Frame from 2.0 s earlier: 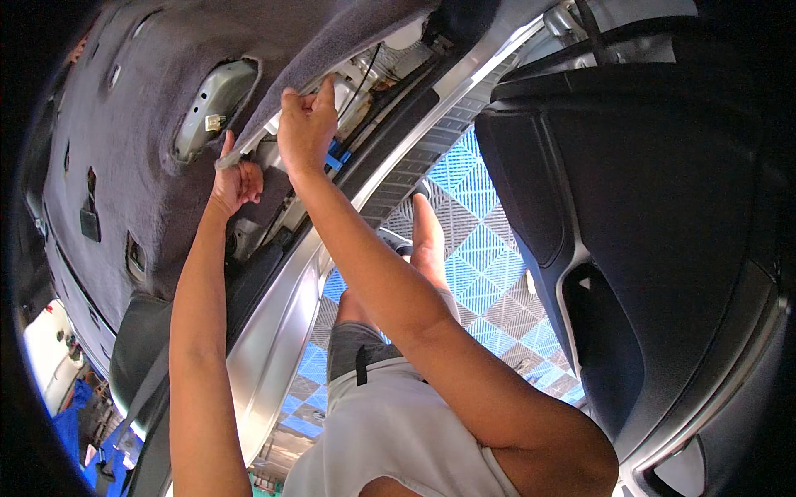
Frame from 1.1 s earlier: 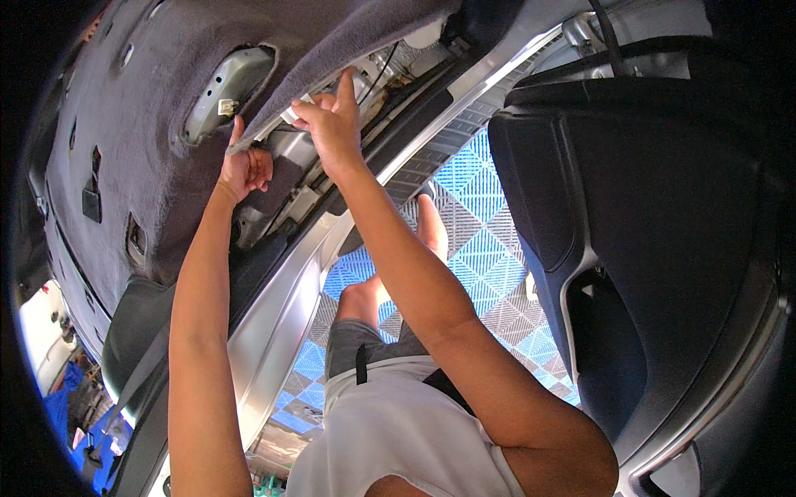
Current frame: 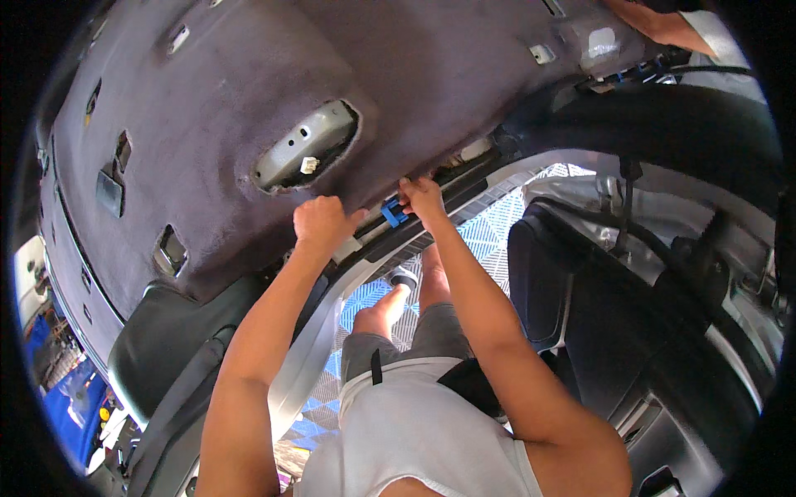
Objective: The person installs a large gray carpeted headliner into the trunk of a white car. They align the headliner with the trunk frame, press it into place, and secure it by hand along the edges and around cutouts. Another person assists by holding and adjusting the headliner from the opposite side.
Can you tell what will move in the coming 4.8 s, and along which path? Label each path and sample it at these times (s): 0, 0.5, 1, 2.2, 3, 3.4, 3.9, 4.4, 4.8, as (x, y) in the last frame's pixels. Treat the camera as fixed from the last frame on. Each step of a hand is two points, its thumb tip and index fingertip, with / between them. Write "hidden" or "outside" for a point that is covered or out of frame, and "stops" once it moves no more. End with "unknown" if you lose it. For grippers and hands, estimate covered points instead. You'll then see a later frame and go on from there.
large gray molded carpet: (243, 87) (241, 93) (239, 89) (238, 103) (236, 84) stops
left hand: (357, 217)/(332, 218) (349, 210)/(331, 212) (358, 208)/(338, 210) (368, 194)/(375, 153) (376, 198)/(374, 153) (371, 192)/(374, 152) (377, 197)/(377, 158) (378, 204)/(377, 166) (379, 196)/(377, 160)
right hand: (399, 180)/(400, 189) (395, 173)/(400, 185) (387, 184)/(393, 191) (389, 186)/(408, 194) (386, 186)/(397, 197) (384, 180)/(395, 194) (387, 187)/(398, 195) (398, 196)/(398, 203) (441, 161)/(441, 168)

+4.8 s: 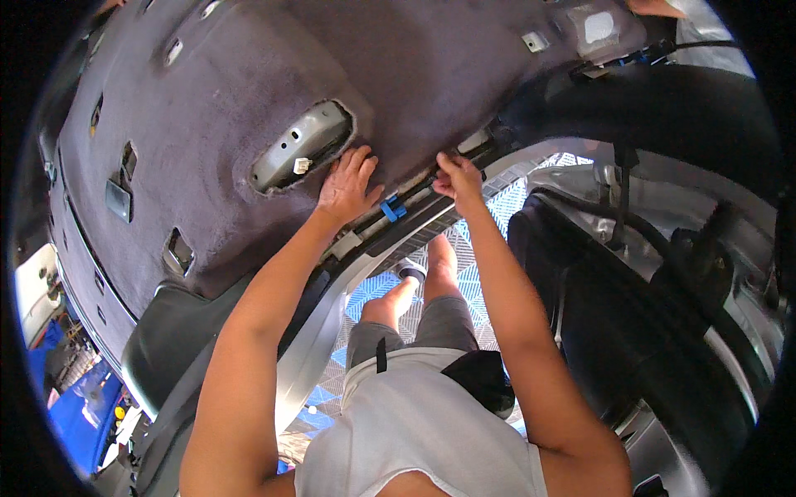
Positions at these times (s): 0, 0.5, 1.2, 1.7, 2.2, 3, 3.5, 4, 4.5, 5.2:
large gray molded carpet: (236, 87) (241, 84) (283, 42) (279, 35) (275, 33) (305, 24) (281, 27) (285, 25) (273, 36) (259, 43)
left hand: (377, 191)/(374, 156) (393, 186)/(391, 134) (409, 159)/(414, 115) (407, 163)/(414, 119) (408, 169)/(414, 125) (433, 132)/(442, 89) (436, 144)/(439, 101) (440, 150)/(438, 104) (427, 169)/(413, 119) (419, 172)/(429, 112)
right hand: (438, 154)/(439, 161) (435, 143)/(441, 150) (442, 134)/(437, 148) (474, 130)/(466, 138) (470, 131)/(472, 136) (452, 125)/(458, 133) (460, 58)/(486, 39) (459, 55)/(490, 40) (459, 65)/(488, 49) (446, 166)/(459, 151)

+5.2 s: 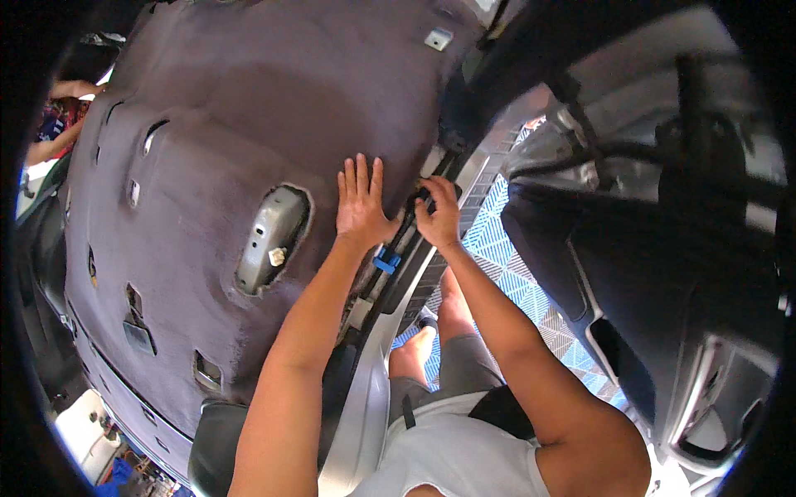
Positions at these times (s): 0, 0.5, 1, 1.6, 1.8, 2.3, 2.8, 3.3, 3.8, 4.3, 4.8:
large gray molded carpet: (199, 162) (220, 186) (221, 257) (224, 272) (223, 277) (208, 247) (194, 211) (188, 198) (193, 201) (195, 195) (195, 186)
left hand: (396, 216)/(376, 156) (379, 208)/(366, 148) (369, 203)/(352, 138) (368, 201)/(347, 139) (372, 203)/(349, 140) (383, 185)/(369, 145) (393, 192)/(377, 156) (381, 219)/(376, 183) (385, 226)/(380, 187) (394, 239)/(385, 195) (394, 249)/(388, 194)
right hand: (419, 199)/(425, 178) (399, 207)/(405, 189) (394, 202)/(400, 177) (396, 194)/(398, 175) (394, 195)/(391, 169) (399, 193)/(404, 177) (394, 186)/(412, 185) (386, 254)/(394, 241) (384, 262)/(392, 245) (392, 255)/(398, 249) (390, 257)/(395, 245)

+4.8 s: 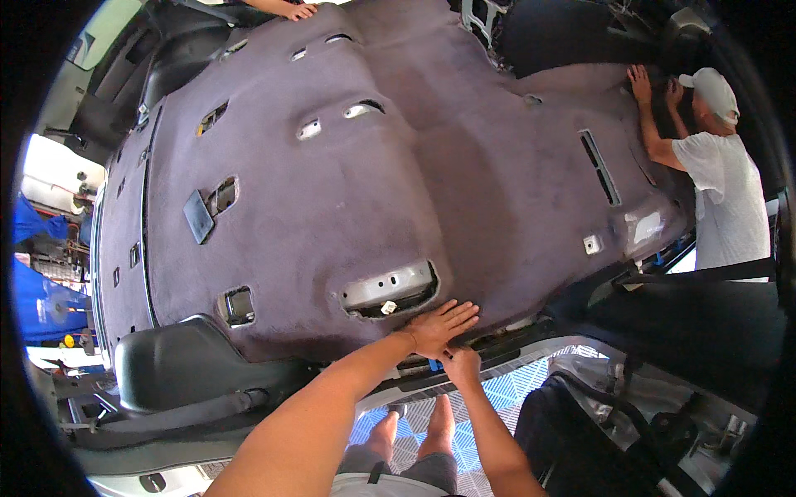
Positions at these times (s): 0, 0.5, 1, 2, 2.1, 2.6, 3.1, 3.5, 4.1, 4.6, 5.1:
large gray molded carpet: (354, 174) (355, 176) (379, 171) (376, 168) (371, 171) (367, 184) (371, 183) (367, 190) (368, 169) (366, 160) (374, 144)
left hand: (446, 354)/(476, 318) (445, 351)/(475, 320) (446, 348)/(471, 319) (442, 347)/(472, 317) (441, 344)/(472, 314) (441, 343)/(476, 304) (442, 342)/(470, 309) (442, 344)/(468, 312) (445, 348)/(471, 316) (478, 267)/(480, 236) (466, 111)/(455, 86)
right hand: (436, 354)/(445, 349) (437, 354)/(443, 350) (434, 353)/(438, 350) (439, 341)/(444, 345) (439, 345)/(448, 341) (441, 349)/(442, 348) (498, 322)/(499, 318) (490, 289)/(510, 270) (534, 255)/(566, 241) (514, 249)/(543, 234) (513, 233)/(542, 218)

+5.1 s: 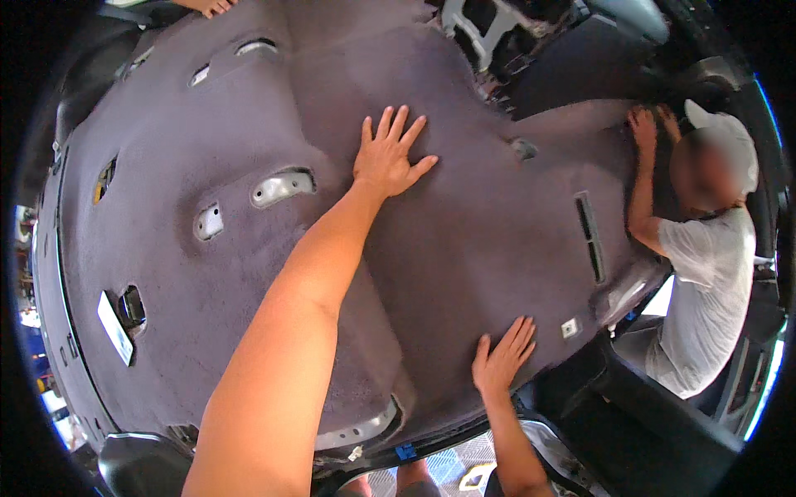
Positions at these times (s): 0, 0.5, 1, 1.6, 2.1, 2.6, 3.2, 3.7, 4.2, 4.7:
large gray molded carpet: (305, 211) (292, 172) (296, 172) (298, 174) (292, 170) (290, 173) (314, 175) (283, 180) (246, 198) (215, 206)
left hand: (433, 158)/(419, 117) (438, 161)/(413, 115) (440, 163)/(414, 116) (440, 162)/(415, 114) (440, 163)/(414, 114) (437, 167)/(409, 120) (389, 64)/(366, 45) (426, 86)/(403, 56) (322, 83)/(293, 65) (252, 123)/(221, 101)
right hand: (485, 323)/(521, 303) (402, 93)/(416, 64) (407, 72)/(417, 49) (437, 132)/(435, 95) (415, 78)/(423, 47) (414, 93)/(419, 69) (433, 136)/(443, 107) (435, 132)/(443, 105) (438, 130)/(445, 103) (401, 116)/(417, 95)

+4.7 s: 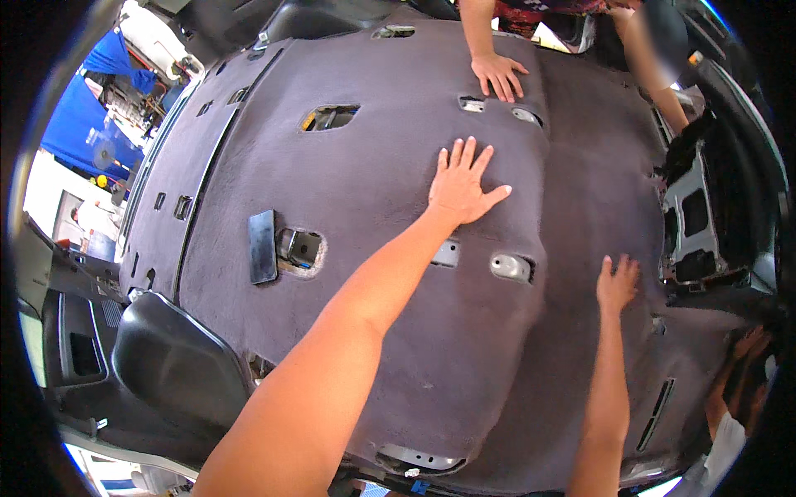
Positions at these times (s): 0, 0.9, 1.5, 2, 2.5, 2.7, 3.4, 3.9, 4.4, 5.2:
large gray molded carpet: (429, 224) (392, 217) (410, 207) (413, 209) (416, 208) (417, 206) (413, 204) (388, 203) (386, 201) (395, 204)
narrow gray carpet panel with trim strip: (193, 155) (193, 155) (193, 155) (193, 155) (193, 155) (193, 155) (193, 155) (193, 155) (193, 155) (171, 174)
left hand: (506, 189)/(486, 146) (376, 187)/(359, 157) (391, 142)/(376, 112) (399, 130)/(390, 106) unknown
right hand: (602, 256)/(619, 244) (424, 205)/(451, 165) (400, 158)/(423, 124) (405, 132)/(424, 105) (415, 119)/(426, 98) unknown

